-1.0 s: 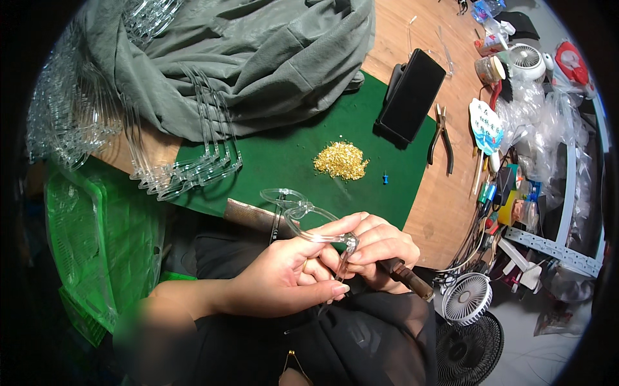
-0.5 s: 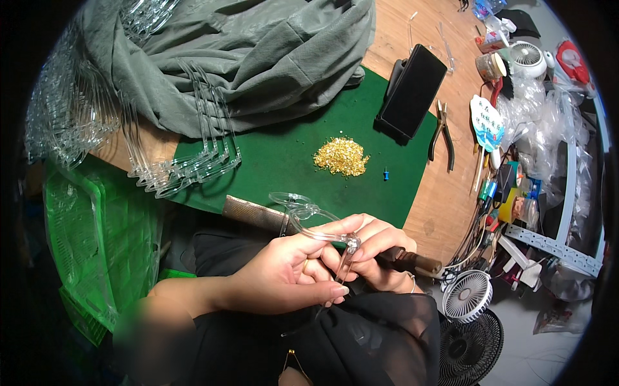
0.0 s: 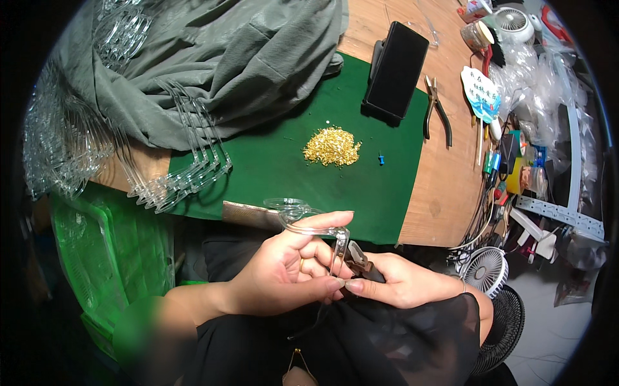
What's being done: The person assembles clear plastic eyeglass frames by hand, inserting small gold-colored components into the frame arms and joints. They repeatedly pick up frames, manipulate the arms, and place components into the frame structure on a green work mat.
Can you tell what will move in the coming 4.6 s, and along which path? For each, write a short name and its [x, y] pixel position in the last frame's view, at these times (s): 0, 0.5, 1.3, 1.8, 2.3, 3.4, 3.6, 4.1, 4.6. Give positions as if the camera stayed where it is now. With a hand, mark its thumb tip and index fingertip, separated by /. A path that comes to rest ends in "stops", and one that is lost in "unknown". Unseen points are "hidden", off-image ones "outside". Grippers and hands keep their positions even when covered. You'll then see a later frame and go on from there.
clear plastic eyeglass frame: [311, 229] [312, 228] [309, 220] [302, 227] [304, 220] [293, 222] [296, 227] [303, 227] [300, 216]
rusty brown pliers with pale jaw: [362, 264] [361, 264] [369, 260] [384, 260] [381, 236] [480, 347] [476, 357] [355, 176] [380, 183]
left hand: [333, 285]/[340, 211] [335, 282]/[338, 210] [339, 280]/[338, 201] [329, 289]/[321, 201] [331, 274]/[320, 195] [318, 277]/[305, 198] [319, 281]/[309, 200] [328, 278]/[315, 195] [330, 267]/[323, 194]
right hand: [346, 283]/[340, 284] [344, 281]/[353, 280] [372, 281]/[343, 292] [407, 273]/[355, 306] [370, 258]/[347, 263] [441, 383]/outside [449, 385]/outside [354, 182]/[356, 171] [351, 191]/[355, 187]

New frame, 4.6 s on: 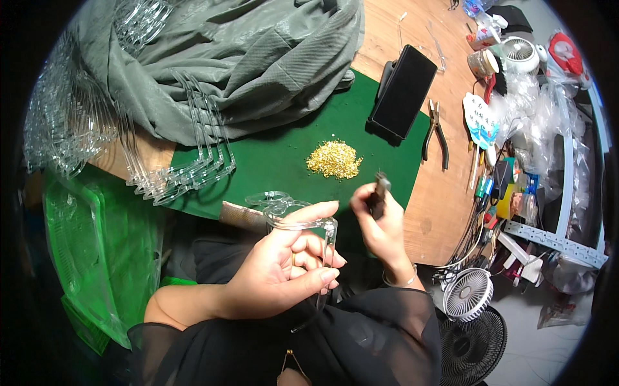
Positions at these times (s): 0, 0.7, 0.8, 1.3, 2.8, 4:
clear plastic eyeglass frame: [302, 223] [307, 240] [309, 241] [310, 242] [305, 238] [323, 200]
rusty brown pliers with pale jaw: [378, 198] [392, 270] [392, 272] [394, 266] [358, 268] [357, 277]
left hand: [327, 274]/[326, 203] [333, 299]/[341, 226] [335, 299]/[343, 226] [333, 302]/[343, 229] [323, 294]/[338, 228] [343, 290]/[358, 261]
right hand: [349, 204]/[354, 200] [342, 268]/[347, 258] [344, 269]/[347, 259] [337, 272]/[348, 258] [346, 281]/[350, 260] [351, 262]/[357, 252]

